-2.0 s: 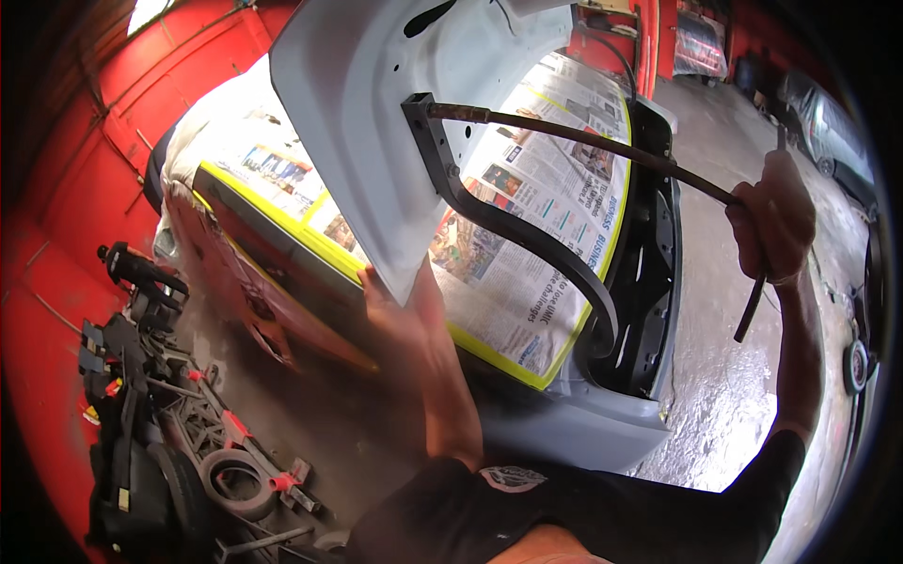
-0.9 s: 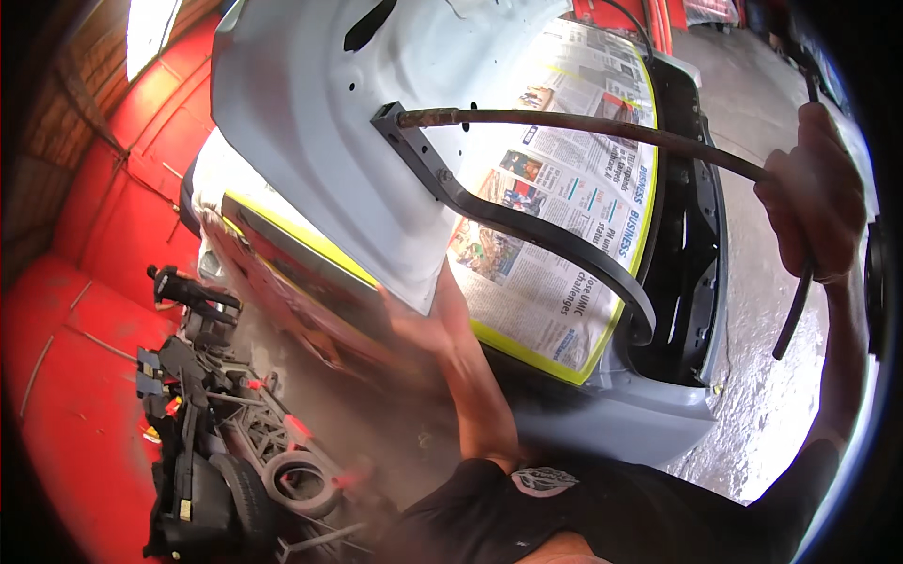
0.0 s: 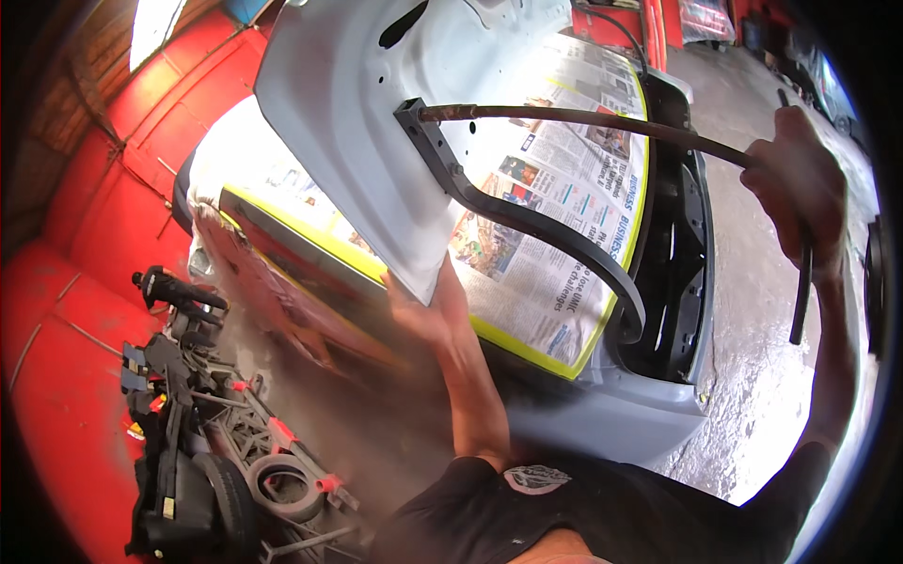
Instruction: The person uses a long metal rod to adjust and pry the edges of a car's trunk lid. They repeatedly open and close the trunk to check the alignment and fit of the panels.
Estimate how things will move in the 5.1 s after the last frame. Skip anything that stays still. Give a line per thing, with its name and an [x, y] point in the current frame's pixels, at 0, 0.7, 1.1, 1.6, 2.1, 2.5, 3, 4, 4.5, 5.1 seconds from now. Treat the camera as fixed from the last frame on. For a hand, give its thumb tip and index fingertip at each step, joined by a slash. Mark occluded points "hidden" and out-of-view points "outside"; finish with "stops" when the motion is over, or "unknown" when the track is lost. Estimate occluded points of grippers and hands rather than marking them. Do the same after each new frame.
metal T-handle socket wrench: [610, 121] [624, 192] [615, 195] [625, 189] [630, 188] [632, 198] [635, 189] [646, 199] [639, 205] [649, 194]
gray primed car trunk lid: [409, 73] [411, 73] [409, 76] [422, 88] stops
left hand: [380, 273]/[385, 227] [387, 265]/[394, 222] [388, 262]/[395, 221] [443, 308]/[424, 290] [643, 264]/[641, 202] [671, 205]/[693, 203] [666, 200]/[690, 203] [650, 193]/[673, 193] [636, 194]/[656, 203] [638, 186]/[651, 189]
right hand: [749, 167]/[759, 158] [724, 238]/[739, 226] [722, 248]/[737, 232] [774, 194]/[726, 196] [785, 199]/[752, 185] [792, 246]/[801, 204] [771, 246]/[753, 266] [742, 257]/[754, 214] [737, 264]/[744, 226] [748, 237]/[752, 234]

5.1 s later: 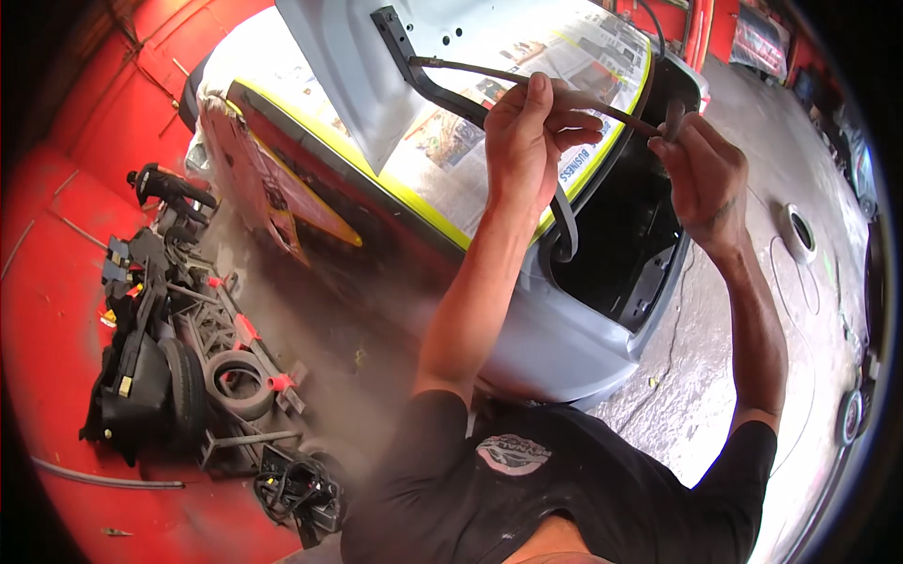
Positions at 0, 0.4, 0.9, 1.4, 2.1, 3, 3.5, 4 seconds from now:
metal T-handle socket wrench: [553, 87] [544, 88] [551, 89] [710, 223] [736, 318] [798, 186] [822, 129] [734, 110]
gray primed car trunk lid: [395, 17] [395, 17] [395, 17] [395, 17] outside outside [657, 158] [647, 177]
left hand: [540, 78]/[564, 91] [541, 75]/[562, 87] [536, 72]/[554, 80] [720, 229]/[716, 236] unknown
right hand: [659, 142]/[666, 143] [660, 136]/[663, 153] [659, 140]/[674, 154] [751, 327]/[722, 291] [730, 341]/[722, 340] [789, 215]/[783, 214] [819, 156]/[808, 144] [744, 132]/[739, 113]

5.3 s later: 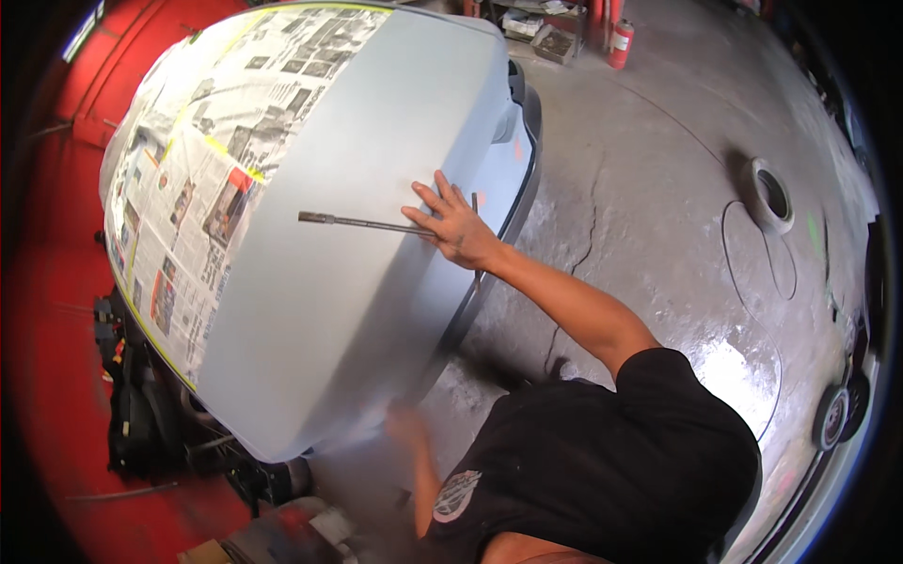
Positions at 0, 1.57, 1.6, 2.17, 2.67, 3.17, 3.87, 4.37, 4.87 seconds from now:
metal T-handle socket wrench: [388, 227] [391, 224] [387, 223] [417, 164] [419, 165] [439, 138] [429, 147] [437, 139] [415, 171]
gray primed car trunk lid: [388, 240] [372, 249] [371, 250] [373, 242] [384, 231] [338, 307] [332, 318] [325, 323] [381, 233]
left hand: [402, 405]/[396, 400] [272, 450]/[276, 462] [272, 448]/[275, 462] [272, 452]/[275, 466] [270, 449]/[274, 458] [281, 443]/[275, 455] [278, 449]/[288, 465] [274, 445]/[283, 456] [271, 449]/[278, 465]
right hand: [424, 237]/[405, 212] [422, 238]/[403, 213] [423, 238]/[405, 211] [440, 198]/[433, 167] [444, 195]/[435, 163] [455, 180]/[444, 151] [451, 180]/[439, 150] [455, 172]/[445, 142] [443, 195]/[431, 164]

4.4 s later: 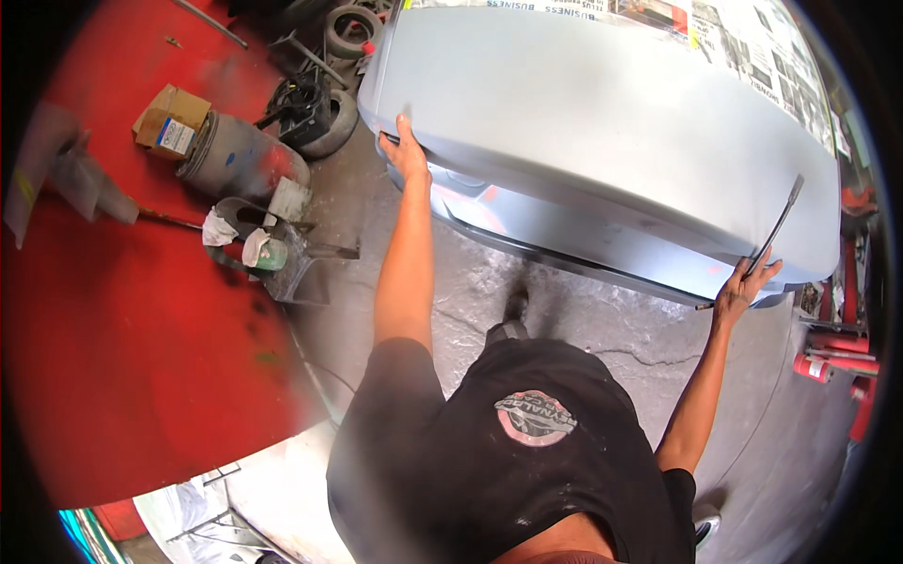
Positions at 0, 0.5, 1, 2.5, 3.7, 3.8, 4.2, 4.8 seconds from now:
metal T-handle socket wrench: [770, 237] [748, 221] [742, 217] [795, 268] [819, 273] [818, 272] [811, 281] [807, 282]
gray primed car trunk lid: [593, 148] [683, 189] [689, 185] [736, 193] [765, 207] stops
left hand: [396, 119]/[377, 131] [390, 117]/[364, 130] [384, 115]/[388, 125] [598, 206]/[621, 168] [608, 220]/[612, 164] [610, 220]/[612, 163] stops
right hand: [747, 257]/[769, 245] [730, 249]/[755, 236] [724, 245]/[752, 231] [772, 282]/[786, 279] [806, 279]/[809, 268] [805, 279]/[809, 268] [804, 285]/[806, 272] [797, 282]/[803, 271]

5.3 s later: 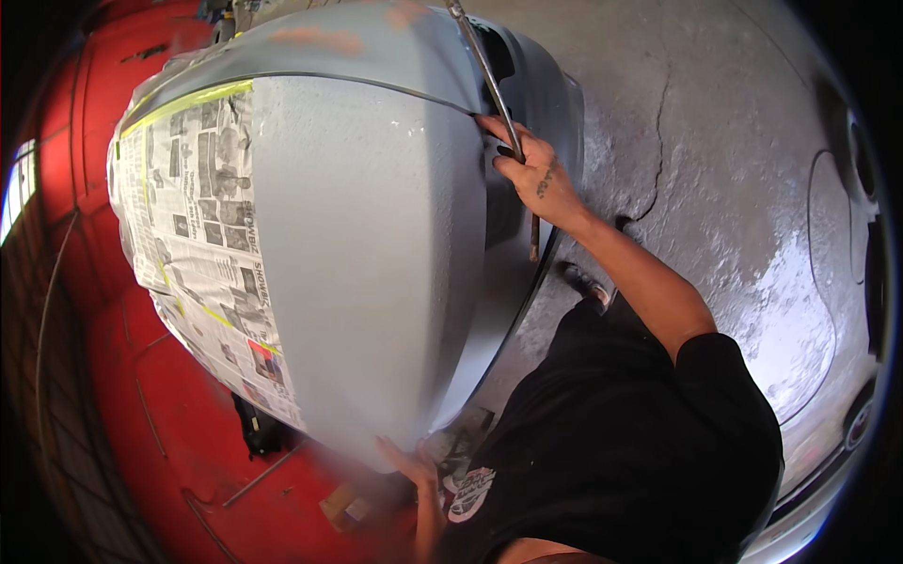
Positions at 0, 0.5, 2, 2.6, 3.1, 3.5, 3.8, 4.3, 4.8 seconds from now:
metal T-handle socket wrench: [501, 104] [479, 100] [400, 345] [401, 383] [390, 397] [393, 397] [394, 391] [396, 380] [396, 364]
gray primed car trunk lid: [395, 261] [394, 260] [381, 399] [378, 405] [378, 421] [380, 434] [383, 432] [384, 429] [380, 397]
right hand: [507, 161]/[484, 122] [505, 161]/[477, 114] [448, 354]/[409, 351] [432, 389]/[405, 388] [424, 402]/[397, 400] [423, 401]/[396, 396] [426, 394]/[398, 391] [428, 385]/[398, 380] [430, 376]/[400, 362]

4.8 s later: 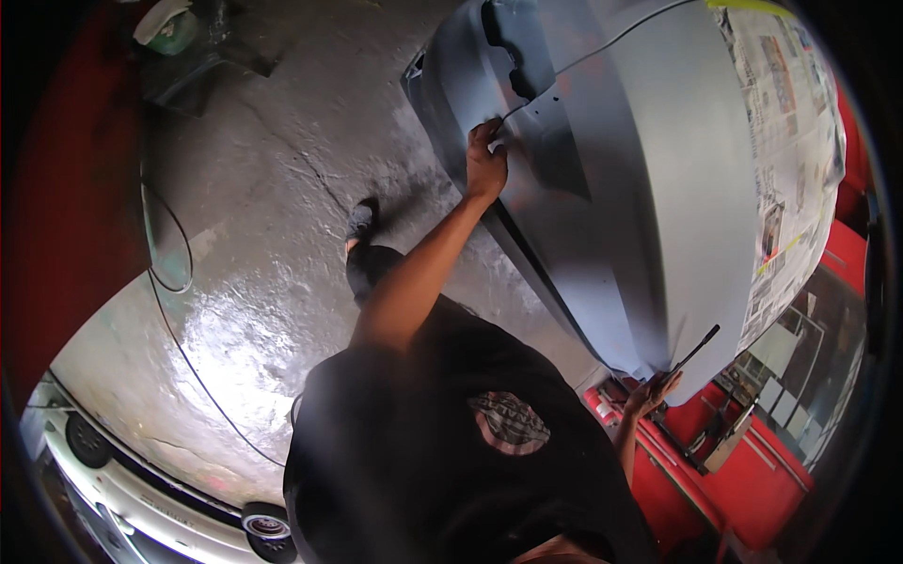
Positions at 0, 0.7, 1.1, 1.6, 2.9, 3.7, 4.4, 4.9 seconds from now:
metal T-handle socket wrench: [680, 365] [675, 368] [677, 366] [679, 364] hidden [669, 345] [641, 383] [634, 367]
gray primed car trunk lid: [656, 211] [654, 201] [659, 204] [664, 206] [646, 215] [688, 322] [671, 305] [678, 341]
left hand: [499, 148]/[497, 120] [498, 154]/[499, 122] [498, 151]/[499, 122] [497, 153]/[496, 124] [483, 141]/[491, 129] [659, 364]/[672, 365] [683, 335]/[694, 308] [685, 329]/[698, 305]

